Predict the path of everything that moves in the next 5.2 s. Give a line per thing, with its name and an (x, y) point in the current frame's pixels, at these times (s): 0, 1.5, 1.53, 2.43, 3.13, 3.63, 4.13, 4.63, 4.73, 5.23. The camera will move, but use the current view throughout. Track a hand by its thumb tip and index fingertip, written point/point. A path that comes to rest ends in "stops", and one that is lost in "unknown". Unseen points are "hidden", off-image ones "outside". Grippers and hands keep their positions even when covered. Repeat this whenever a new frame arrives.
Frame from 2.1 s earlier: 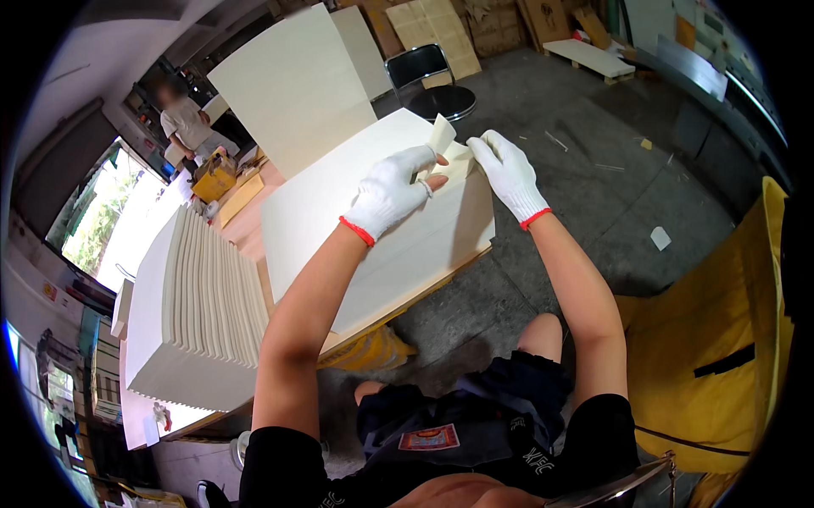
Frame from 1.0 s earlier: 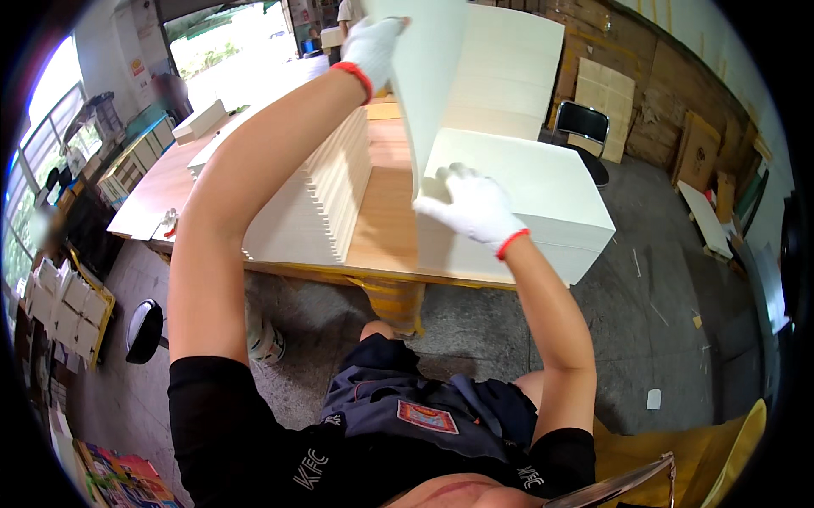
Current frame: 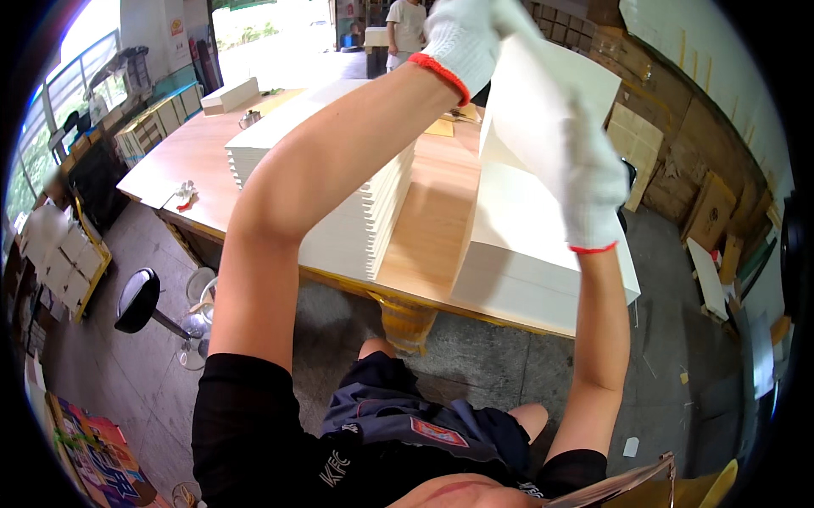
bundle of white paper sheets: (534, 83) (348, 122) (348, 123) (350, 121) (358, 119) (361, 111) stops
bundle of white paper sheets: (534, 222) (534, 222) (534, 222) (534, 222) (534, 222) (534, 222) (557, 224) (566, 225) stops
left hand: outside (262, 151)/(265, 137) (262, 152)/(265, 137) (261, 153)/(266, 140) (247, 158)/(246, 148) (468, 202)/(495, 186) (599, 261)/(610, 262) (612, 278)/(619, 265) stops
right hand: (572, 127)/(581, 94) (386, 167)/(390, 151) (386, 167)/(390, 151) (389, 169)/(393, 156) (381, 172)/(387, 162) (556, 252)/(571, 235) (636, 265)/(641, 273) (649, 271)/(637, 283) stops

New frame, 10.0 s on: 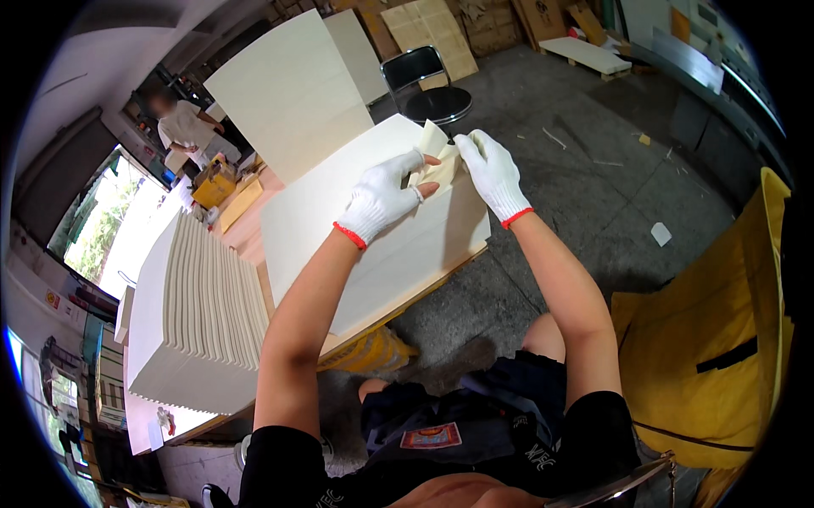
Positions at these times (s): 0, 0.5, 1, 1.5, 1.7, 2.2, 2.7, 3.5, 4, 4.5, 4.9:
bundle of white paper sheets: (342, 189) (342, 186) (287, 164) (210, 205) (186, 199) (240, 113) (133, 226) (160, 296) stops
left hand: (434, 188)/(433, 167) (423, 187)/(438, 153) (271, 127)/(261, 142) (137, 222)/(140, 219) (123, 220)/(125, 209) (106, 167)/(96, 131) (98, 332)/(96, 323) (141, 374)/(135, 363) (143, 378)/(137, 367) stops
right hand: (460, 137)/(467, 153) (465, 134)/(473, 149) (305, 257)/(318, 217) (299, 316)/(289, 260) (281, 316)/(274, 251) (219, 129)/(215, 89) (135, 231)/(141, 223) (171, 334)/(168, 314) (171, 333)/(168, 318) (173, 332)/(167, 321) (176, 330)/(166, 327)

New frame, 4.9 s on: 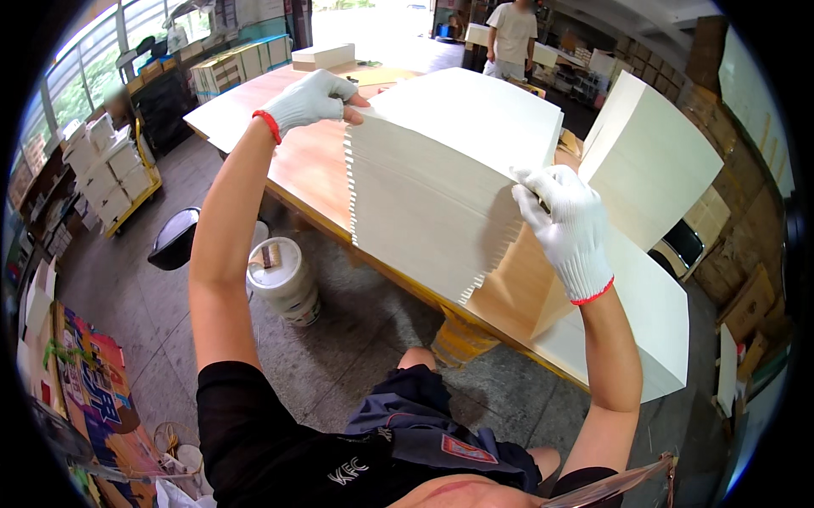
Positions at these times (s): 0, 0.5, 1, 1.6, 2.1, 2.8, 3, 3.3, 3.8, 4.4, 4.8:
bundle of white paper sheets: (464, 116) (477, 114) (465, 97) stops
left hand: (359, 121)/(363, 108) (352, 134)/(355, 106) (601, 203)/(625, 190) (664, 339)/(669, 340) (667, 355)/(676, 348) stops
right hand: (523, 192)/(521, 176) (511, 197)/(520, 175) (673, 338)/(685, 328) (688, 348)/(689, 351) (697, 359)/(684, 363) stops

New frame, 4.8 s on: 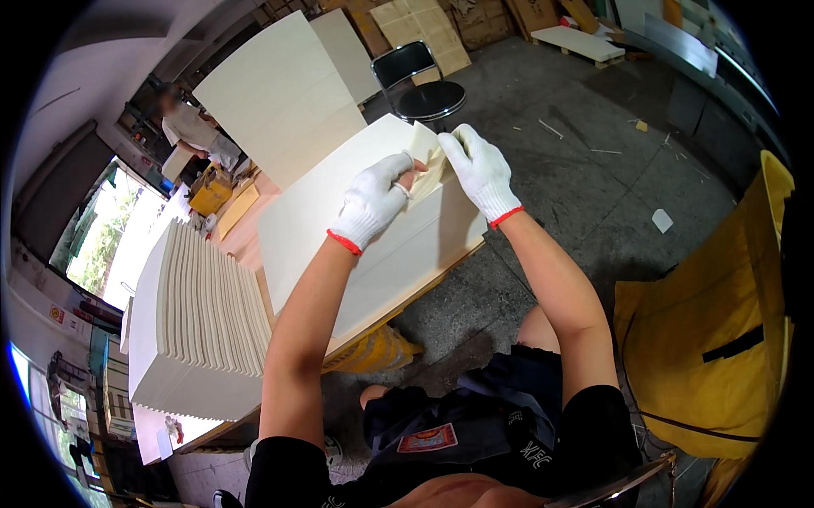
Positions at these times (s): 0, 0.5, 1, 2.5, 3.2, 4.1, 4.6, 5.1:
bundle of white paper sheets: (334, 190) (334, 190) (334, 192) (335, 191) (338, 189) (308, 212) (196, 226) (180, 224)
left hand: (419, 182)/(418, 168) (420, 183)/(419, 168) (407, 174)/(422, 165) (418, 177)/(418, 160) (421, 181)/(421, 166) (354, 139)/(337, 143) (132, 218)/(135, 230) (114, 220)/(119, 208)
right hand: (442, 136)/(452, 146) (443, 134)/(453, 146) (441, 149)/(457, 148) (442, 135)/(451, 151) (444, 137)/(452, 150) (379, 185)/(396, 181) (288, 322)/(285, 266) (294, 323)/(283, 265)

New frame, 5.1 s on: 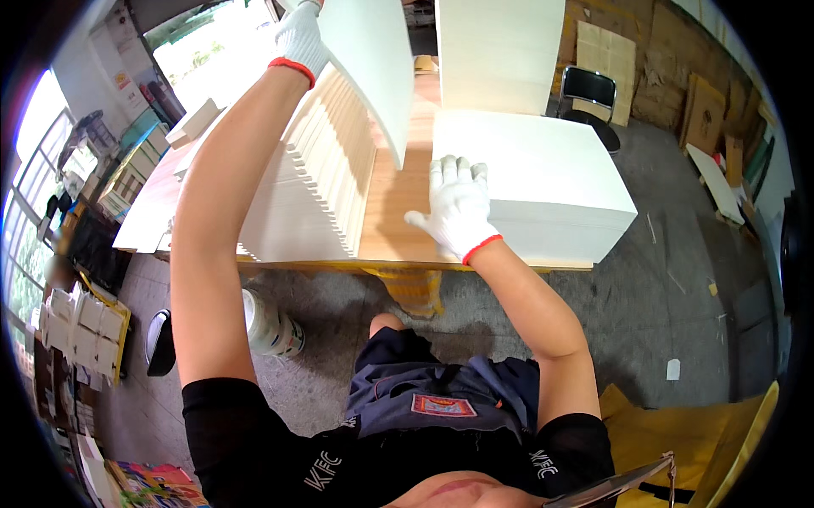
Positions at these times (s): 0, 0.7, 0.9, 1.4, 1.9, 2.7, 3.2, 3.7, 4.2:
bundle of white paper sheets: (371, 57) outside outside (269, 105) (257, 115) (258, 114) (259, 113) (261, 113) (276, 103)
left hand: (315, 3)/outside outside (231, 49)/(224, 28) (204, 139)/(201, 137) (200, 167)/(202, 153) (199, 167)/(197, 159) (198, 168)/(196, 160) (198, 169)/(195, 161) (186, 177)/(189, 165)
right hand: (415, 214)/(446, 161) (549, 28)/(560, 4) outside (320, 91)/(352, 97) (298, 139)/(300, 118) (301, 141)/(301, 123) (301, 137)/(305, 122) (300, 138)/(307, 124) (303, 162)/(309, 125)

